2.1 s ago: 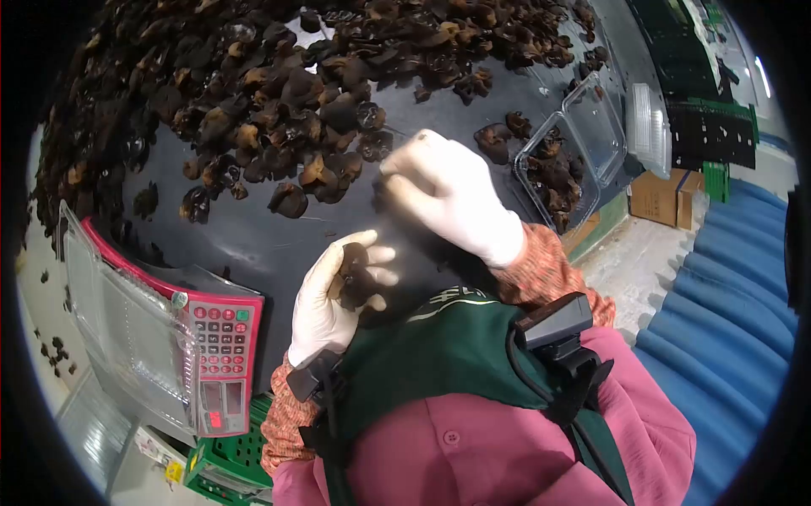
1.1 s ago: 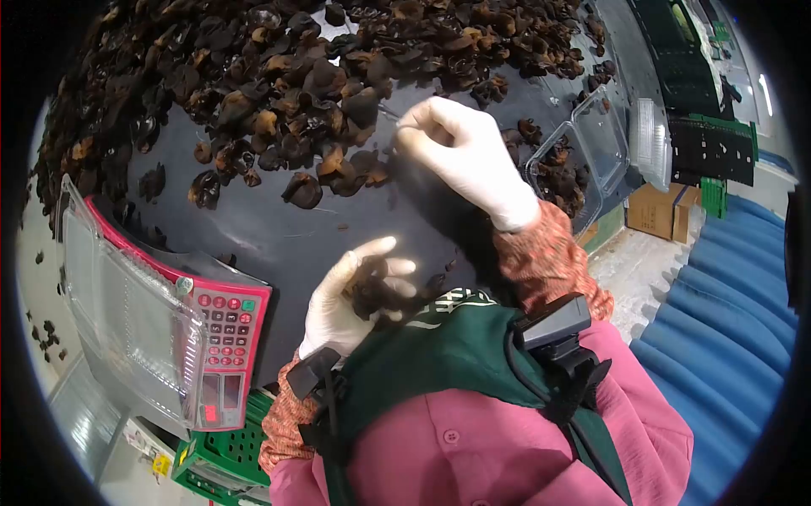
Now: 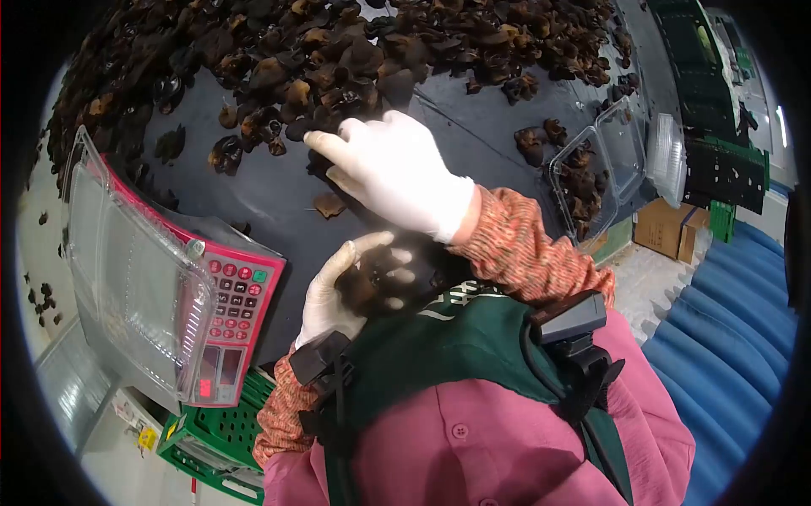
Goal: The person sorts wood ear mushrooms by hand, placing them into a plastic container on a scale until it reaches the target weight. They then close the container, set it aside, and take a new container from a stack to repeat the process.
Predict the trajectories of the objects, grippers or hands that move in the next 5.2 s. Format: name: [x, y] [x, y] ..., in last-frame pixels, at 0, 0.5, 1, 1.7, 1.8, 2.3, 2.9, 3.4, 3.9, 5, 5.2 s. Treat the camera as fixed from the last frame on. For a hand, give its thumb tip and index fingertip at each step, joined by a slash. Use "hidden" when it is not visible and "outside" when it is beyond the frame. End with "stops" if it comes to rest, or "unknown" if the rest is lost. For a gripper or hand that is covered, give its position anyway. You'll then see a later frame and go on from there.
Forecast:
handful of wood ear mushrooms: [373, 281] [365, 284] [362, 280] [419, 224] [533, 197] [606, 183] stops
small tan wood ear mushroom: [329, 205] [330, 206] [363, 257] [429, 195] [552, 178] hidden hidden hidden hidden hidden hidden
left hand: [342, 236]/[385, 235] [327, 233]/[377, 229] [327, 237]/[362, 231] [421, 177]/[455, 167] [563, 156]/[567, 152] [616, 194]/[630, 165] [375, 159]/[379, 138] [366, 158]/[373, 133] [340, 162]/[348, 140] [360, 172]/[365, 145] [364, 173]/[368, 145]
right hand: [340, 168]/[331, 152] [352, 213]/[351, 202] [393, 246]/[384, 238] [550, 245]/[549, 240] [609, 232]/[613, 224] [618, 216]/[619, 205] [617, 178]/[617, 171] [604, 169]/[613, 164] [648, 207]/[653, 200] [609, 214]/[615, 206] [610, 193]/[616, 184]

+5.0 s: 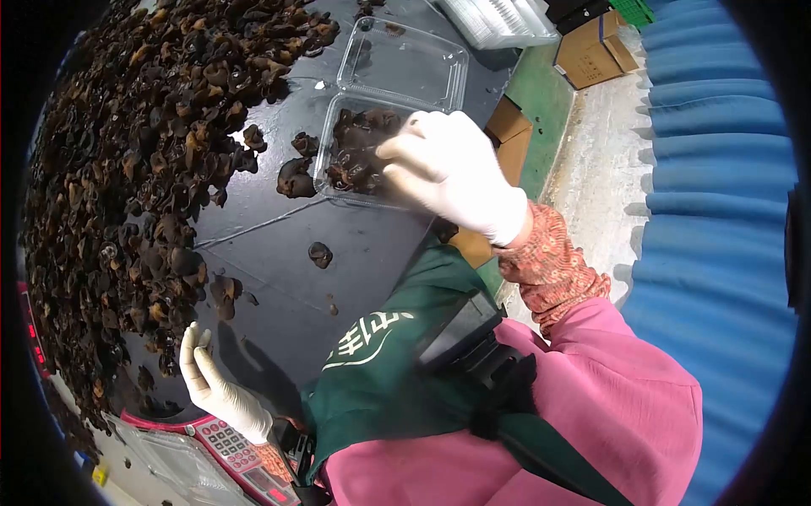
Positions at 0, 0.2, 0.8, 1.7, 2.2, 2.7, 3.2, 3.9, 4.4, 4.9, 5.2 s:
handful of wood ear mushrooms: hidden hidden hidden hidden hidden hidden [234, 347] [227, 352] [220, 373] [260, 352] [242, 367]
left hand: [195, 348]/[190, 326] [198, 347]/[191, 325] [196, 337]/[188, 321] [224, 349]/[178, 348] [243, 369]/[193, 377] [245, 371]/[199, 370] [240, 354]/[219, 340] [234, 357]/[209, 344] [215, 369]/[199, 359] [260, 352]/[245, 341] [244, 362]/[238, 358]
right hand: [395, 174]/[393, 158] [379, 151]/[373, 139] [457, 181]/[441, 153] [214, 287]/[203, 291] [164, 362]/[150, 347] [200, 280]/[187, 274] [239, 281]/[219, 265] [292, 340]/[274, 333] [303, 296]/[288, 293] [289, 300]/[273, 298] [266, 288]/[247, 283]

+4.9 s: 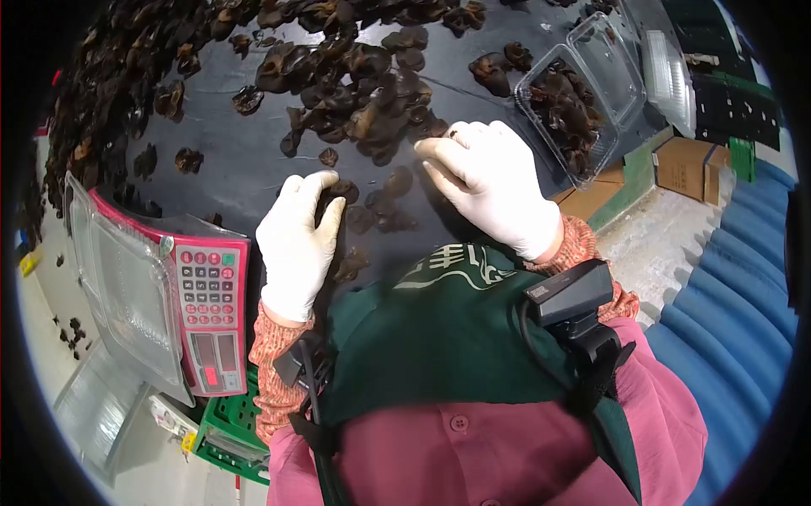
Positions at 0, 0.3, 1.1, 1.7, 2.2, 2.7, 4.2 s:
handful of wood ear mushrooms: [332, 200] [312, 201] [340, 238] [349, 235] [353, 213] [345, 219] [610, 106]
left hand: [331, 200]/[326, 178] [319, 195]/[315, 187] [311, 181]/[359, 180] [329, 187]/[373, 189] [310, 163]/[379, 159] [326, 185]/[371, 167] [609, 88]/[613, 81]
right hand: [429, 163]/[420, 148] [411, 135]/[400, 114] [399, 102]/[398, 93] [418, 88]/[429, 79] [404, 141]/[407, 132] [415, 64]/[419, 33] [619, 161]/[629, 150]

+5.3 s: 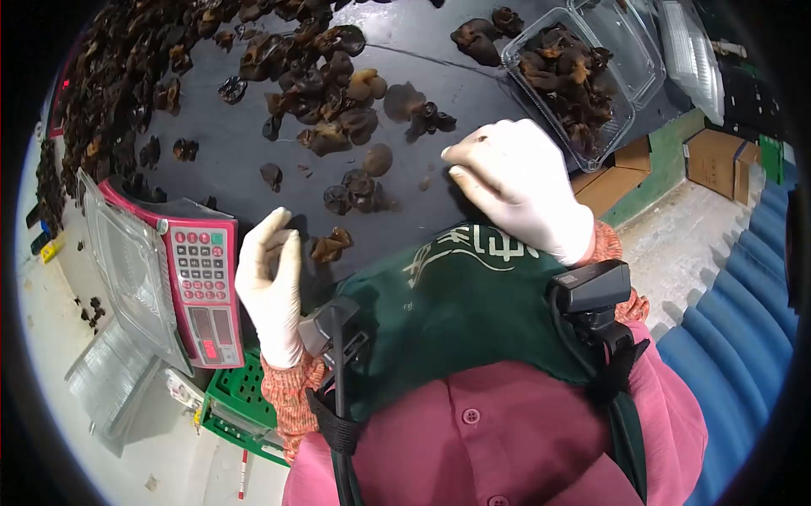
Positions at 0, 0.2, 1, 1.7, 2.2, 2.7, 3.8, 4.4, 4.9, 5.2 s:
handful of wood ear mushrooms: [355, 194] [355, 194] [232, 256] [266, 265] [283, 234] [279, 221] [294, 208] [285, 210] [320, 218] [317, 207]
ragged brown wood ear mushroom: [331, 245] [331, 245] [331, 245] [331, 245] [372, 170] hidden hidden hidden hidden hidden
left hand: [293, 239]/[279, 209] [321, 218]/[314, 182] [204, 240]/[226, 238] [234, 240]/[262, 236] [252, 211]/[279, 196] [253, 199]/[276, 184] [271, 189]/[292, 173] [264, 189]/[283, 176] [289, 178]/[339, 173] [281, 167]/[332, 157]
right hand: [460, 173]/[451, 158] [404, 183]/[389, 167] [369, 197]/[362, 186] [330, 242]/[314, 223] [374, 161]/[360, 145] [364, 164]/[341, 150] [363, 167]/[352, 134] [385, 182]/[381, 145] [418, 134]/[421, 108] [431, 112]/[429, 124]

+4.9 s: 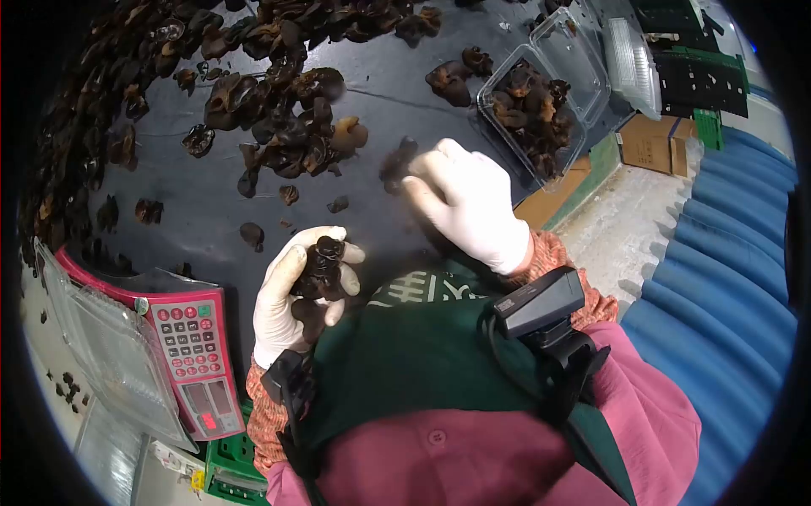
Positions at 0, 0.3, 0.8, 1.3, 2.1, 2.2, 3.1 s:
handful of wood ear mushrooms: [319, 278] [313, 267] [317, 270] [306, 271] [292, 279] [291, 289] [289, 298]
cluster of wood ear mushrooms: [299, 139] [299, 139] [299, 139] [299, 139] [285, 145] [300, 159] [312, 155]
round brown wood ear mushroom: [398, 164] [380, 148] [380, 148] [400, 158] [287, 269] [291, 279] [287, 297]
left hand: [287, 244]/[335, 231] [275, 231]/[325, 215] [279, 229]/[333, 217] [268, 228]/[316, 211] [251, 257]/[307, 236] [247, 264]/[305, 246] [262, 277]/[285, 241]
right hand: [408, 184]/[409, 158] [425, 165]/[419, 175] [405, 157]/[405, 139] [410, 161]/[420, 157] [310, 166]/[279, 141] [335, 193]/[305, 184] [371, 163]/[367, 147]

